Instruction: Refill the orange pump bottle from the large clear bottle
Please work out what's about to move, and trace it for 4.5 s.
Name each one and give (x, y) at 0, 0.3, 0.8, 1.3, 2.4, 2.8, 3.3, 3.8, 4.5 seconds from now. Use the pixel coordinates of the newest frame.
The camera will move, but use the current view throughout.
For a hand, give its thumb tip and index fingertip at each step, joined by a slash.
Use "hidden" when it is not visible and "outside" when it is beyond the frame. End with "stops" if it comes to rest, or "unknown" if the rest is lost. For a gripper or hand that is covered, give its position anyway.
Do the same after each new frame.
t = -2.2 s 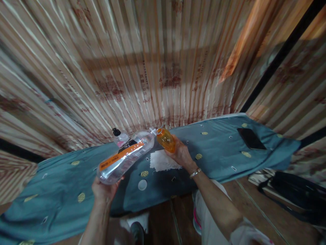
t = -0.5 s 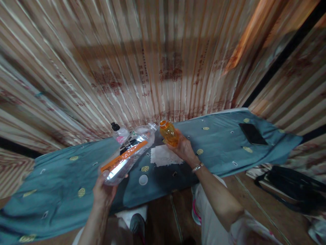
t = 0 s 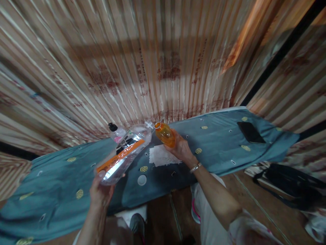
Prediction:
large clear bottle with orange label: (124, 154) (123, 155) (120, 155) (119, 153) (118, 152) (116, 152) stops
left hand: (106, 169)/(107, 160) (105, 169)/(104, 159) (94, 167)/(98, 162) (96, 166)/(96, 157) (95, 163)/(94, 154) (95, 162)/(91, 150) (96, 162)/(93, 154) (96, 163)/(92, 151) (95, 163)/(90, 151)

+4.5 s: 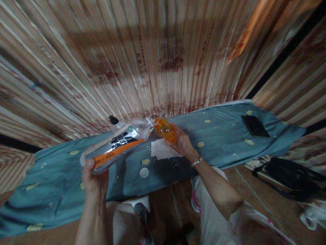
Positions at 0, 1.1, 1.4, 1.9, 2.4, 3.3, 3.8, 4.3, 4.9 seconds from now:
left hand: (96, 156)/(90, 144) (95, 156)/(91, 145) (94, 156)/(92, 148) (94, 156)/(91, 146) (95, 156)/(94, 147) (96, 156)/(94, 146) (95, 156)/(95, 152) (95, 157)/(95, 154) (94, 159)/(87, 146)

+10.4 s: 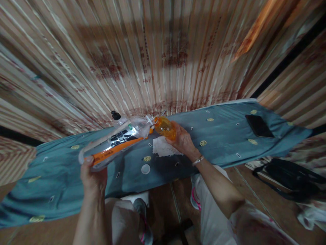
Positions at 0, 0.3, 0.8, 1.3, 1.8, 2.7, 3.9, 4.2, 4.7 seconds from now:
large clear bottle with orange label: (116, 144) (116, 144) (115, 144) (115, 144) (115, 144) (119, 142) (124, 144) (124, 145) (120, 149)
left hand: (94, 153)/(91, 144) (94, 154)/(90, 143) (94, 154)/(90, 143) (95, 153)/(92, 145) (94, 152)/(94, 143) (94, 151)/(96, 148) (95, 157)/(105, 153) (96, 158)/(105, 154) (91, 162)/(99, 156)

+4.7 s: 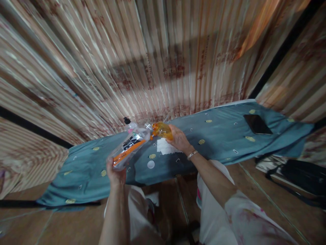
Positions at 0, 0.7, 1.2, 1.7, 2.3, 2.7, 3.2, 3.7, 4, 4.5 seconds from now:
large clear bottle with orange label: (130, 147) (127, 149) (126, 151) stops
left hand: (110, 156)/(115, 153) (107, 158)/(112, 156) (106, 159)/(109, 158) (106, 162)/(107, 160) unknown

